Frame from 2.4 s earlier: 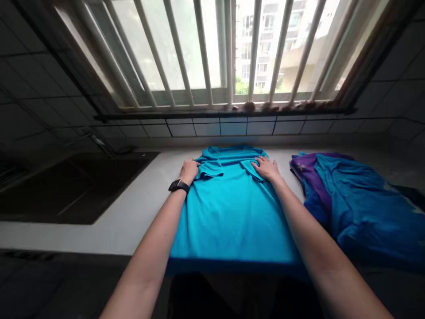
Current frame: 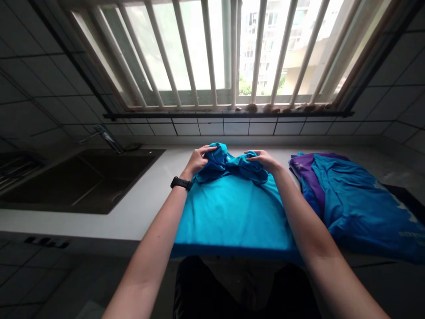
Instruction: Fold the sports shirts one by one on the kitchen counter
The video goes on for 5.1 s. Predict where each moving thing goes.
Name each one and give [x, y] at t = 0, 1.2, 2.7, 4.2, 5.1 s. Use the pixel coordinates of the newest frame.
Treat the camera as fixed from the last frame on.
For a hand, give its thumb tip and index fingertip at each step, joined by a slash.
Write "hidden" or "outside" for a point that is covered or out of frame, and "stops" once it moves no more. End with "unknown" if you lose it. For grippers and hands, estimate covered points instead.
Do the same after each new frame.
turquoise sports shirt with white print: [234, 202] [234, 216] stops
left hand: [213, 159]/[218, 148] [187, 230]/[200, 236] [195, 210]/[198, 202] [217, 201]/[217, 188] [213, 198]/[214, 189]
right hand: [246, 160]/[247, 156] [295, 238]/[276, 239] [289, 205]/[287, 196] [255, 207]/[257, 191] [262, 201]/[268, 189]

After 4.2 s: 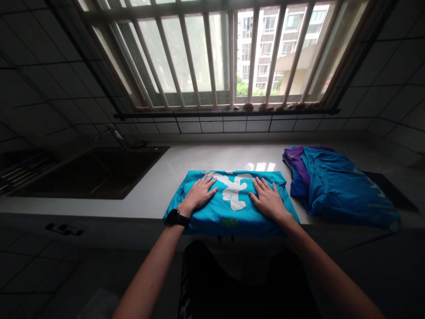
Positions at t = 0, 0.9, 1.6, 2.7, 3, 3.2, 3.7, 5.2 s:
turquoise sports shirt with white print: [232, 202] [232, 202] [232, 202] [233, 193] [238, 193] [231, 190] [234, 189] [242, 191]
left hand: [217, 189]/[217, 179] [214, 187]/[214, 179] [195, 182]/[186, 178] [196, 186]/[192, 184] [214, 178]/[205, 178] [203, 177]/[200, 178] [207, 192]/[201, 185] [215, 194]/[219, 191]
right hand: [251, 192]/[253, 180] [256, 188]/[263, 178] [270, 186]/[280, 177] [274, 189]/[281, 181] [274, 181]/[280, 179] [271, 172]/[268, 171] [249, 162]/[242, 159] [276, 230]/[263, 219]

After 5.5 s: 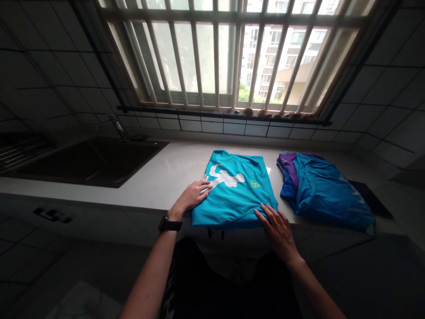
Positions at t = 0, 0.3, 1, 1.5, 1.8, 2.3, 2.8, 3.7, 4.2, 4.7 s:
turquoise sports shirt with white print: [234, 190] [235, 190] [236, 191] [235, 195] [237, 178] [237, 184] [239, 181] stops
left hand: [209, 191]/[214, 189] [189, 216]/[206, 214] [207, 205]/[206, 196] [196, 208]/[193, 203] [209, 161]/[202, 152] [211, 171]/[215, 169] [214, 163]/[218, 163] [229, 176]/[230, 168] [224, 172]/[219, 162] [226, 174]/[223, 166]
right hand: [268, 223]/[254, 211] [268, 221]/[259, 215] [273, 221]/[260, 213] [272, 216]/[268, 216] [269, 167]/[268, 167] [261, 179]/[260, 174] [269, 176]/[263, 175] [245, 174]/[249, 167] [256, 172]/[262, 165] [246, 175]/[252, 169]

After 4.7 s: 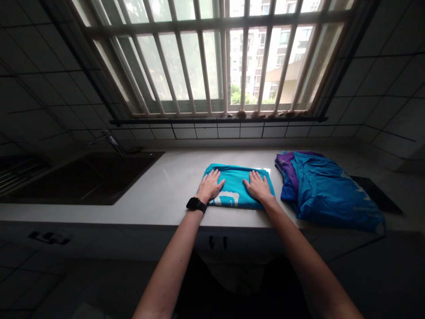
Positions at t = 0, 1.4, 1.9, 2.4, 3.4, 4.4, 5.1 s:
turquoise sports shirt with white print: [236, 186] [236, 187] [189, 180] [188, 181] [177, 177] [174, 179] [165, 182]
left hand: [223, 180]/[220, 172] [218, 173]/[212, 171] [170, 186]/[156, 180] [199, 202]/[201, 183] [205, 176]/[203, 170] [169, 185]/[170, 181] [211, 176]/[209, 171]
right hand: [245, 180]/[250, 172] [254, 177]/[254, 173] stops

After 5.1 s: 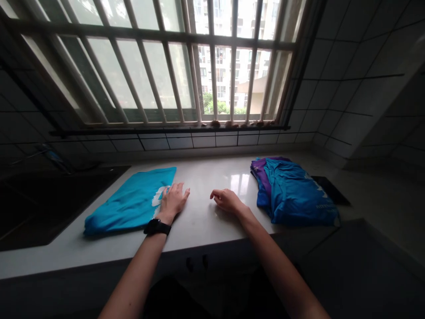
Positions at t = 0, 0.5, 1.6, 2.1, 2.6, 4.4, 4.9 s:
darker blue sports shirt: [297, 193] [301, 191] [171, 162] [206, 192] [207, 192] [215, 197] [215, 204]
left hand: [186, 190]/[185, 185] [187, 191]/[188, 185] [193, 196]/[191, 188] [181, 186]/[181, 185] [170, 185]/[166, 186] [206, 202]/[203, 196] [213, 193]/[215, 190]
right hand: [215, 197]/[210, 199] [257, 164]/[261, 159] [193, 52]/[206, 81] [230, 155]/[233, 166] [238, 162]/[241, 173] unknown

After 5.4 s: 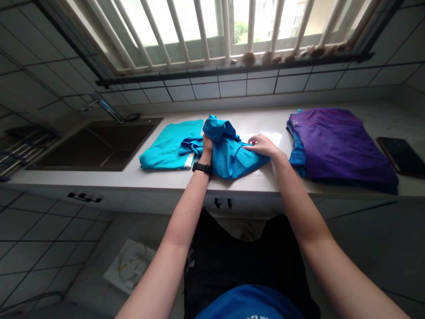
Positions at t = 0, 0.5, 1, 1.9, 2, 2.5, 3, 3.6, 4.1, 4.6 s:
darker blue sports shirt: [227, 152] [229, 153] [232, 154] [235, 160] [237, 153] [230, 155] [236, 140] [250, 125] [267, 131] [246, 150]
right hand: [242, 144]/[250, 141] [265, 122]/[263, 124] [242, 146]/[241, 139] [254, 137]/[250, 133] [265, 125]/[260, 125] [246, 129]/[248, 111] [263, 90]/[264, 88] [298, 38]/[314, 60] [288, 25]/[301, 68] [274, 117]/[263, 110]

